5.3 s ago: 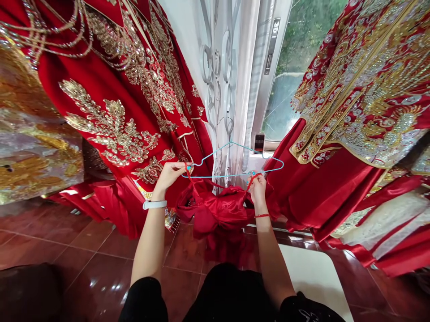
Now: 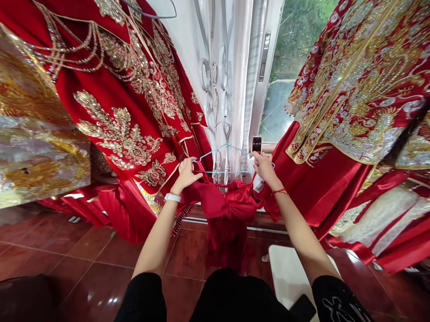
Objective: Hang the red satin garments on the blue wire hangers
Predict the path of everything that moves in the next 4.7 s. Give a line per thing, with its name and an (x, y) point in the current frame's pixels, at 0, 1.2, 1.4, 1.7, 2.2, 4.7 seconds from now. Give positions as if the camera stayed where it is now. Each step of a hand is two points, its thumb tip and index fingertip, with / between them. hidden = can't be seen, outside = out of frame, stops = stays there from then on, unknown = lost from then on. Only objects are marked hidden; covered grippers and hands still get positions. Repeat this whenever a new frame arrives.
right hand: (256, 165)/(249, 159) (258, 209)/(257, 200) (252, 211)/(253, 205) (261, 200)/(262, 199) (276, 159)/(276, 160) (262, 162)/(261, 155)

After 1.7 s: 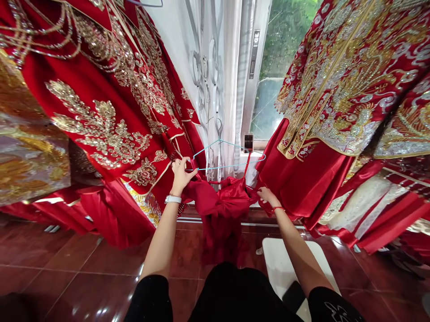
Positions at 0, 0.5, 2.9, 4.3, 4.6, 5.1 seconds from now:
red satin dress: (222, 207) (227, 205) (221, 205) (217, 191) (217, 191) (220, 198)
right hand: (255, 195)/(255, 194) (268, 155)/(268, 155) (255, 157)/(254, 151) (209, 146)/(213, 138) (209, 145)/(213, 139) (214, 145)/(219, 135)

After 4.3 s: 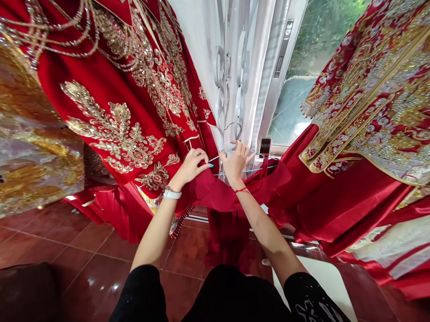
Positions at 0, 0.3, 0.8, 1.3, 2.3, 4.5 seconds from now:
red satin dress: (230, 204) (230, 203) (233, 211) (235, 212) (237, 214) (232, 208)
left hand: (212, 164)/(208, 164) (204, 170)/(203, 169) (208, 169)/(202, 168) (208, 171)/(207, 165) (209, 170)/(207, 164) (207, 217)/(204, 204)
right hand: (224, 152)/(230, 144) (225, 152)/(230, 145) (231, 152)/(236, 142) (280, 165)/(276, 162) (269, 166)/(268, 159) (272, 214)/(271, 205)

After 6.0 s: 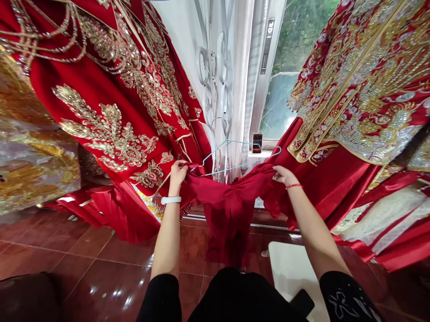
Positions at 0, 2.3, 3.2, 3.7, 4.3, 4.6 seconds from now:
red satin dress: (228, 202) (228, 228) (232, 237) (224, 234) (227, 240) (228, 237)
right hand: (267, 169)/(270, 166) (252, 193)/(250, 189) (264, 233)/(260, 225) unknown

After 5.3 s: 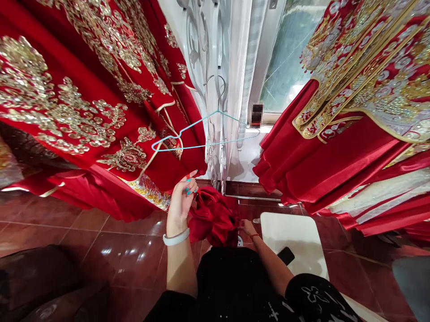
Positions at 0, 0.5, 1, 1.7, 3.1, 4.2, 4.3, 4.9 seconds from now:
red satin dress: (215, 218) (221, 208) (222, 195) (221, 201) (216, 202) (235, 195) (236, 194) (230, 192)
blue wire hanger: (214, 131) (214, 131) (214, 131) (214, 131) (230, 135) (227, 136) (226, 136) (223, 134)
left hand: (192, 180)/(195, 170) (178, 174)/(183, 167) (170, 176)/(175, 164) (181, 170)/(179, 164) (191, 149)/(194, 150) (191, 146)/(192, 148) (191, 146)/(192, 148) (193, 142)/(193, 146)
right hand: (238, 231)/(239, 229) (251, 192)/(254, 193) (268, 150)/(268, 134) (241, 152)/(240, 152) (228, 151)/(233, 148) (284, 132)/(291, 111) (281, 124)/(286, 105) (254, 134)/(252, 122)

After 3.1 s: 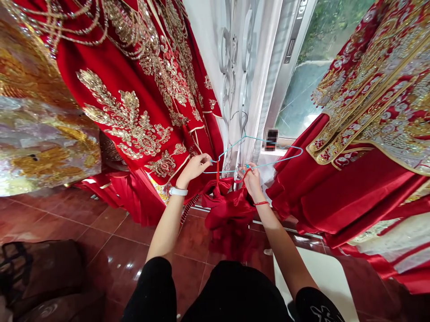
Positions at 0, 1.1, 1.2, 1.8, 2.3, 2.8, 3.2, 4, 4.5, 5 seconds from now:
red satin dress: (229, 215) (248, 210) (248, 209) (243, 207) (238, 207) (236, 208) (234, 212) (230, 212) (237, 209) (237, 207)
blue wire hanger: (247, 155) (244, 155) (244, 155) (241, 153) (239, 152) (239, 152) (238, 153) (237, 155) (240, 153) (241, 153)
left hand: (213, 163)/(215, 165) (214, 160)/(213, 163) (213, 161)/(213, 163) (215, 158)/(214, 161) (210, 191)/(204, 179) (205, 195)/(204, 194) (202, 171)/(189, 154) (192, 170)/(199, 169) (207, 164)/(209, 161) (217, 170)/(219, 167)
right hand: (244, 168)/(249, 166) (297, 155)/(304, 138) (294, 148)/(298, 133) (268, 155)/(267, 145) (286, 172)/(283, 169) (210, 200)/(212, 199) (208, 181)/(206, 182) (202, 173)/(195, 172) (214, 171)/(207, 171) (218, 177)/(215, 177)

